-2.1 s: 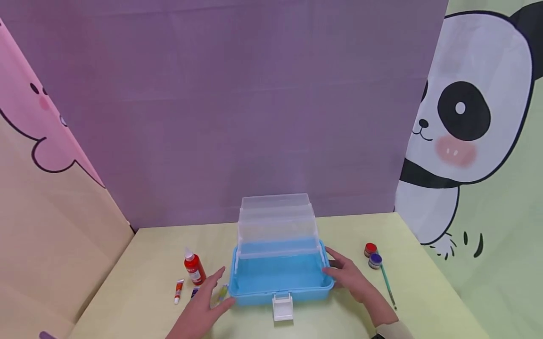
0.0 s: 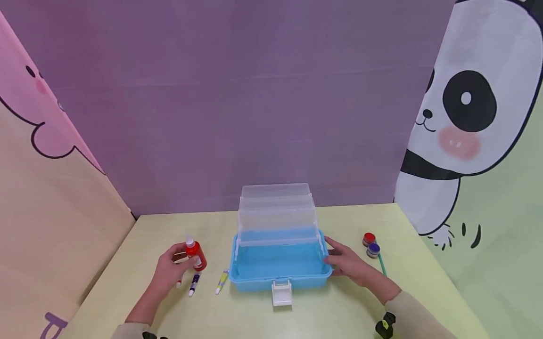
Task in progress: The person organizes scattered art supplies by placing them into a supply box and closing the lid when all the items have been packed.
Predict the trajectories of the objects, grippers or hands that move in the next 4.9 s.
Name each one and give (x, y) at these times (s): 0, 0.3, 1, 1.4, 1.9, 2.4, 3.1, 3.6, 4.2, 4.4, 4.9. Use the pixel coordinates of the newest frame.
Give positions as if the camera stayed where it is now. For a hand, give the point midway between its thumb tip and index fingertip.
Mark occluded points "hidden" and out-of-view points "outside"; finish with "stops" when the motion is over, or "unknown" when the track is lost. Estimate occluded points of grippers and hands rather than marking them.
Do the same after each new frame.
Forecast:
red paint bottle with nozzle: (196, 255) (196, 255) (197, 255) (198, 254) (199, 247) (205, 245) (216, 245) (232, 246) (237, 246) (241, 247) (249, 251)
left hand: (189, 247) (190, 247) (192, 250) (195, 254) (192, 250) (196, 248) (206, 247) (220, 247) (226, 248) (229, 250) (236, 252)

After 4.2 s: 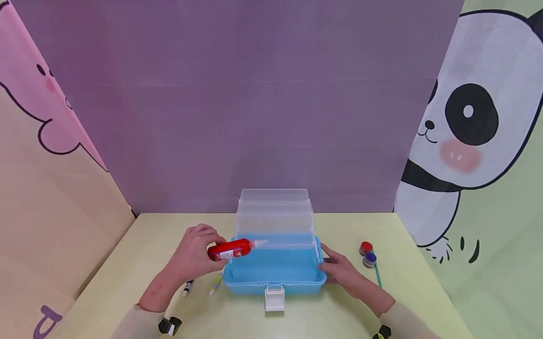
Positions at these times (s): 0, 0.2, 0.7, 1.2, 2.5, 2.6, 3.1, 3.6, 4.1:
red paint bottle with nozzle: (232, 250) (236, 251) (244, 254) (250, 257) (263, 264) (264, 264) (266, 260) (267, 261) (271, 278)
left hand: (221, 251) (224, 253) (231, 255) (237, 258) (250, 265) (250, 265) (251, 261) (254, 258) (250, 251)

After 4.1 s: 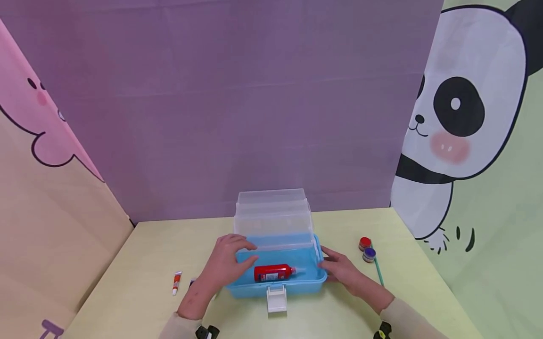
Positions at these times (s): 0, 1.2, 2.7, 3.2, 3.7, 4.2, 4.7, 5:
left hand: (250, 252) (225, 265) (189, 278) (175, 283) (168, 292) (169, 293) (170, 292) (172, 288)

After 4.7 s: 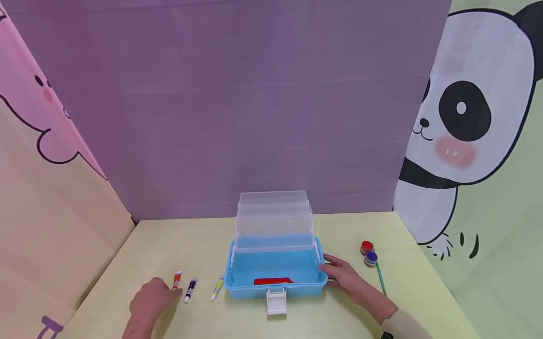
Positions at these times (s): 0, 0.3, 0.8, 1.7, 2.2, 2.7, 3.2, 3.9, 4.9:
orange paint tube: (176, 280) (177, 279) (178, 279) (182, 278) (181, 268) (191, 259) (202, 253) (223, 241) (242, 228)
left hand: (170, 291) (171, 287) (167, 287) (171, 285) (169, 276) (178, 266) (189, 259) (208, 245) (227, 230)

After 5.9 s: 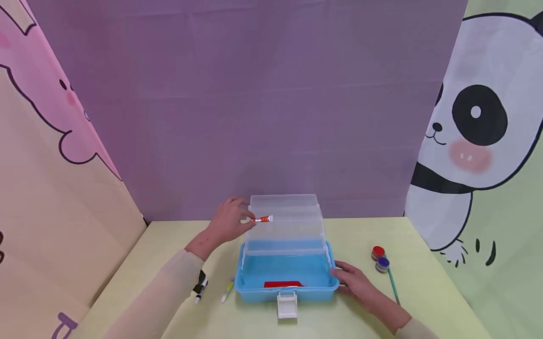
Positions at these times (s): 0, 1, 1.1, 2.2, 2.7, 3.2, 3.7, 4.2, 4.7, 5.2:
orange paint tube: (263, 219) (270, 224) (270, 224) (273, 222) (275, 240) stops
left hand: (248, 221) (255, 225) (255, 225) (258, 224) (256, 227) (250, 230) (242, 237) (228, 251) (212, 267) (198, 288)

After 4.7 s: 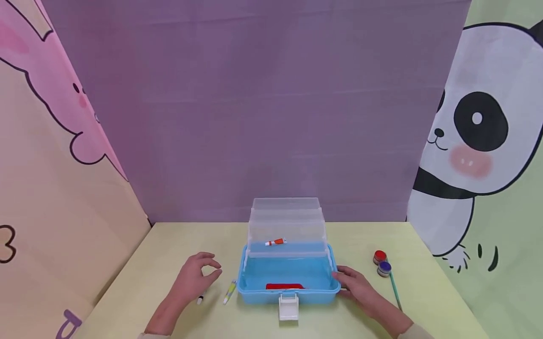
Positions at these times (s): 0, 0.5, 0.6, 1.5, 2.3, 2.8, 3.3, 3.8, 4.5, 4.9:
dark purple paint tube: (200, 299) (200, 299) (200, 299) (200, 299) (205, 289) (202, 292) (204, 281) (220, 254) (247, 238) (258, 235)
left hand: (215, 267) (200, 288) (200, 290) (194, 302) (194, 298) (191, 300) (194, 287) (210, 261) (235, 242) (245, 240)

